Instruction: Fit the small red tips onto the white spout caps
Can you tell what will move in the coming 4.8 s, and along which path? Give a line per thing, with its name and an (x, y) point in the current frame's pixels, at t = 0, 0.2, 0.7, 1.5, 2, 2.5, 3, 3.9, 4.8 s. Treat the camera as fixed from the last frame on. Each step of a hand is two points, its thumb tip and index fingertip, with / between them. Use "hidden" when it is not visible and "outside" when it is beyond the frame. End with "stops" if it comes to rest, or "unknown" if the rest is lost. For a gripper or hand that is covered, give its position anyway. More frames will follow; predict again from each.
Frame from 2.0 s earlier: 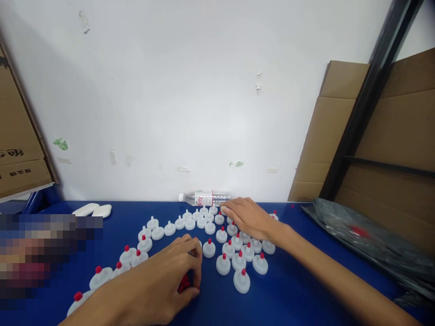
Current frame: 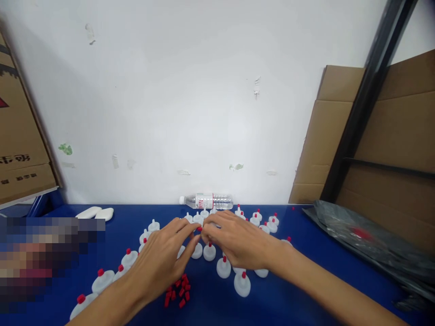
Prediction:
white spout cap: hidden hidden hidden hidden (236, 207) (235, 210) (235, 212) (204, 235) (204, 233)
left hand: (196, 236)/(200, 235) (196, 253)/(201, 248) (193, 287)/(189, 283) (190, 270)/(194, 278) (194, 241)/(197, 247) (194, 241)/(200, 244) (194, 236)/(202, 233) (193, 227)/(196, 227) (194, 231)/(197, 243)
right hand: (223, 238)/(207, 244) (222, 217)/(218, 214) (228, 226)/(225, 217) (227, 226)/(225, 217) (229, 213)/(228, 203) (227, 213)/(227, 204) (227, 216)/(226, 207) (206, 246)/(203, 244) (206, 241)/(210, 252)

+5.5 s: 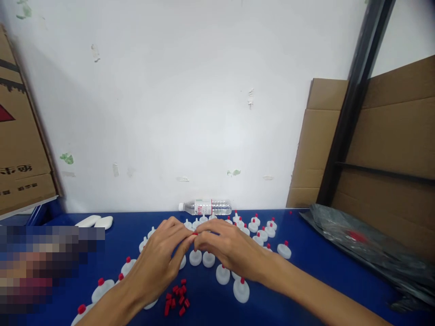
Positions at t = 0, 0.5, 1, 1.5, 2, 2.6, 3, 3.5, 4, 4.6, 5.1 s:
white spout cap: hidden hidden hidden (212, 224) (201, 232) (200, 231) (196, 232) (199, 241) (207, 216) hidden hidden
small red tip: hidden hidden hidden hidden hidden (190, 230) (193, 225) (196, 219) (200, 214) hidden hidden
left hand: (192, 236)/(193, 250) (187, 274)/(184, 278) (184, 275)/(186, 284) (186, 243)/(201, 243) (189, 228)/(194, 226) (191, 233)/(193, 233) (186, 235)/(192, 247) (188, 239)/(182, 261) (186, 235)/(186, 244) (186, 279)/(185, 281) (182, 287)/(179, 290)
right hand: (202, 246)/(194, 252) (205, 246)/(204, 250) (212, 228)/(207, 226) (209, 224)/(207, 223) (202, 242)/(194, 228) (201, 240)/(193, 226) (206, 238)/(193, 248) (212, 244)/(194, 259) (211, 215)/(199, 215) (207, 233)/(204, 224) (210, 234)/(208, 225)

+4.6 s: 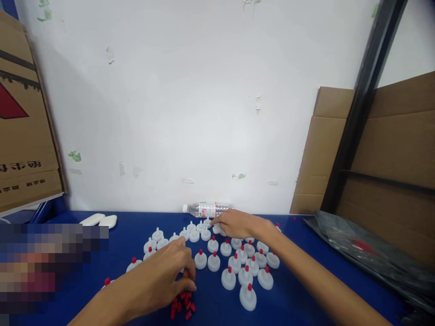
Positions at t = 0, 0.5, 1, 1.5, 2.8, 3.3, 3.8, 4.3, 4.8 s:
white spout cap: hidden (215, 229) (215, 229) (221, 214) (199, 217) (188, 228) hidden hidden hidden
white spout cap: (162, 244) (162, 244) (162, 244) (162, 244) hidden hidden hidden hidden (179, 227)
left hand: (193, 282)/(192, 284) (189, 291)/(185, 294) (189, 279)/(192, 284) (195, 263)/(198, 267) (189, 216)/(191, 218) (183, 221)/(185, 235) (168, 231)/(161, 232) (166, 239)/(160, 234) (177, 220)/(174, 227)

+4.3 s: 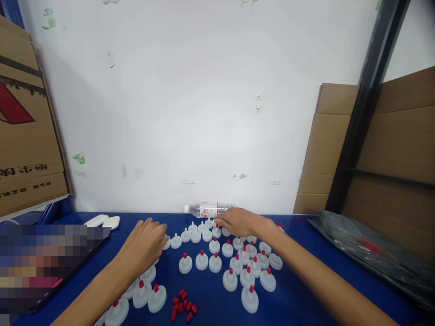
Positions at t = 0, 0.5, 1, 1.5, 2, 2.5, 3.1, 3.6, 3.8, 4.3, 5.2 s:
white spout cap: hidden (181, 227) (199, 227) (202, 222) (203, 222) (198, 222) (197, 216) (192, 220) (192, 223) hidden hidden
white spout cap: hidden hidden hidden hidden hidden hidden hidden hidden hidden (207, 221) (197, 222)
small red tip: hidden hidden hidden hidden (189, 260) (188, 239) (187, 216) hidden hidden hidden hidden
left hand: (167, 239)/(162, 234) (178, 220)/(175, 228) (192, 223)/(191, 232) (182, 296)/(186, 290) (192, 260)/(189, 267) (191, 224)/(191, 222) (190, 218)/(188, 218) (186, 220)/(184, 238) (187, 221)/(183, 242) (166, 227)/(161, 225) (190, 239)/(187, 245)
right hand: (218, 232)/(216, 224) (207, 223)/(205, 208) (196, 236)/(196, 222) (201, 232)/(198, 217) (204, 232)/(197, 215) (198, 230)/(192, 216) (195, 225)/(191, 213) (196, 226)/(188, 220) (197, 228)/(187, 223) (200, 226)/(201, 223) (197, 229)/(198, 218)

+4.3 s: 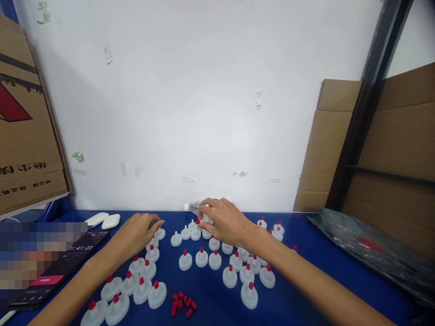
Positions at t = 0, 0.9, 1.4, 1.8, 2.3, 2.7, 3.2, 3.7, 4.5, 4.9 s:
white spout cap: (207, 219) (196, 220) (201, 218) (203, 221) (196, 226) (196, 224) (191, 219) (191, 218) (171, 234) (170, 234)
left hand: (166, 225)/(161, 224) (190, 237)/(187, 243) (185, 294)/(187, 298) (191, 262)/(190, 267) (188, 219)/(190, 219) (189, 221)/(191, 222) (185, 218)/(190, 220) (184, 218)/(185, 226) (178, 233)/(174, 230) (178, 234)/(176, 228)
right hand: (200, 224)/(201, 221) (196, 227)/(198, 216) (201, 225)/(204, 215) (201, 229)/(204, 219) (196, 236)/(201, 226) (195, 232)/(195, 219) (188, 227)/(185, 217) (189, 224)/(181, 216) (197, 210)/(198, 217) (196, 216)/(196, 219)

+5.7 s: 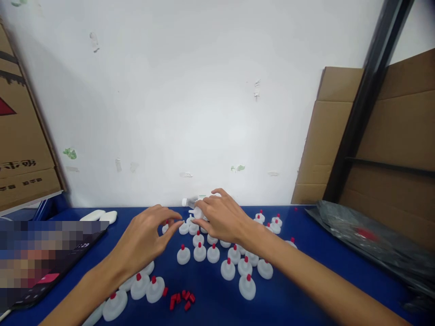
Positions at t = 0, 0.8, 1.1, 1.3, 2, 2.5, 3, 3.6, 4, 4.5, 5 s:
white spout cap: (198, 214) (202, 216) (200, 217) (198, 218) (196, 222) (187, 221) (186, 216) hidden hidden hidden hidden
white spout cap: (184, 228) (184, 228) (184, 228) (184, 228) (184, 228) (184, 228) (184, 228) (184, 228) (179, 241) (194, 218) (206, 229)
small red tip: (165, 292) (175, 236) (178, 219) (181, 221) (187, 220) (181, 220) hidden hidden hidden hidden hidden
left hand: (184, 225)/(181, 225) (169, 274)/(173, 274) (180, 219)/(183, 218) (182, 223)/(187, 215) (184, 222)/(192, 222) (181, 219)/(181, 233) (178, 212)/(180, 216) (178, 229)/(184, 220) (180, 234)/(178, 232) (185, 214)/(182, 219) (186, 273)/(186, 272)
right hand: (193, 221)/(198, 212) (196, 222)/(203, 214) (201, 220)/(199, 215) (199, 224)/(198, 217) (190, 232)/(198, 220) (182, 230)/(191, 220) (178, 230)/(188, 211) (208, 191)/(216, 202) (204, 197)/(214, 210) (189, 231)/(189, 220) (209, 242)/(201, 229)

